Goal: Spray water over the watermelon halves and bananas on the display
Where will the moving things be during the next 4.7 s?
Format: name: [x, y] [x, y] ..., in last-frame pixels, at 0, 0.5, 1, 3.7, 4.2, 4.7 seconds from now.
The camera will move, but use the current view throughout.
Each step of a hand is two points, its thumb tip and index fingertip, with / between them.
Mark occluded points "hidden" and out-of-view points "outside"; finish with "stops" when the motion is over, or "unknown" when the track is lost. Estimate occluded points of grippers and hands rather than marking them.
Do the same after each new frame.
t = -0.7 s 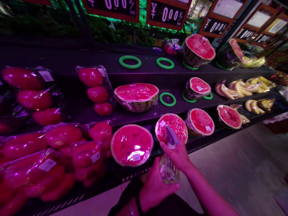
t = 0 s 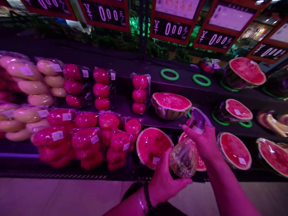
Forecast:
clear plastic spray bottle: [187, 150] [192, 170] [206, 182] [281, 186] [263, 158] [266, 136]
left hand: [191, 184]/[172, 147] [201, 215]/[184, 167] outside/[197, 182] outside/[265, 176] outside/[250, 152] [272, 159]/[248, 131]
right hand: [183, 124]/[186, 122] [184, 148]/[187, 143] [201, 157]/[204, 157] [273, 159]/[265, 155] [251, 139]/[250, 136] [264, 114]/[259, 116]

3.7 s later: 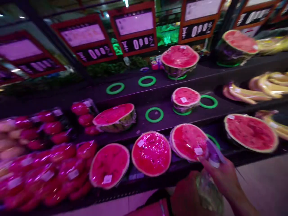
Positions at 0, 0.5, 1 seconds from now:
clear plastic spray bottle: [210, 183] [187, 155] [179, 132]
left hand: outside/[202, 173] [199, 197]/[181, 150] [188, 157]/[176, 127]
right hand: [200, 153]/[203, 146] [176, 137]/[181, 131] [167, 110]/[172, 112]

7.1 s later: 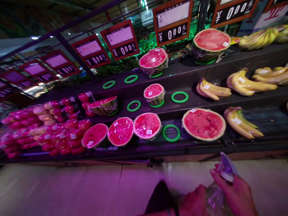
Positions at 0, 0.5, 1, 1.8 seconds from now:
clear plastic spray bottle: [220, 192] [217, 166] [204, 127] [187, 65]
right hand: [211, 169]/[213, 168] [210, 145]/[212, 146] [197, 114]/[197, 113] [176, 54]/[180, 51]

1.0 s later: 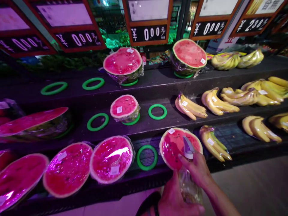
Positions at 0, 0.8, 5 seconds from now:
clear plastic spray bottle: [189, 178] [169, 95] hidden
left hand: outside/[191, 170] [184, 110]/[168, 103] unknown
right hand: [179, 155]/[179, 148] [153, 77]/[159, 73] unknown

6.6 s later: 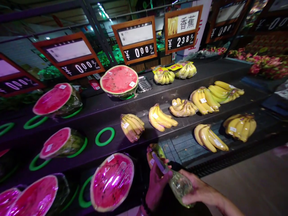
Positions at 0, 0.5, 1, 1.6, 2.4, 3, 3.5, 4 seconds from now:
clear plastic spray bottle: [176, 182] [177, 180] [176, 157] [174, 164] [167, 161] [184, 164] [224, 174] [261, 175]
right hand: [186, 204]/[178, 185] [184, 197]/[177, 181] [179, 169]/[175, 159] [164, 154]/[168, 132] [156, 144]/[161, 145] [176, 145]/[180, 145] [215, 150]/[215, 149] [241, 151]/[240, 151]

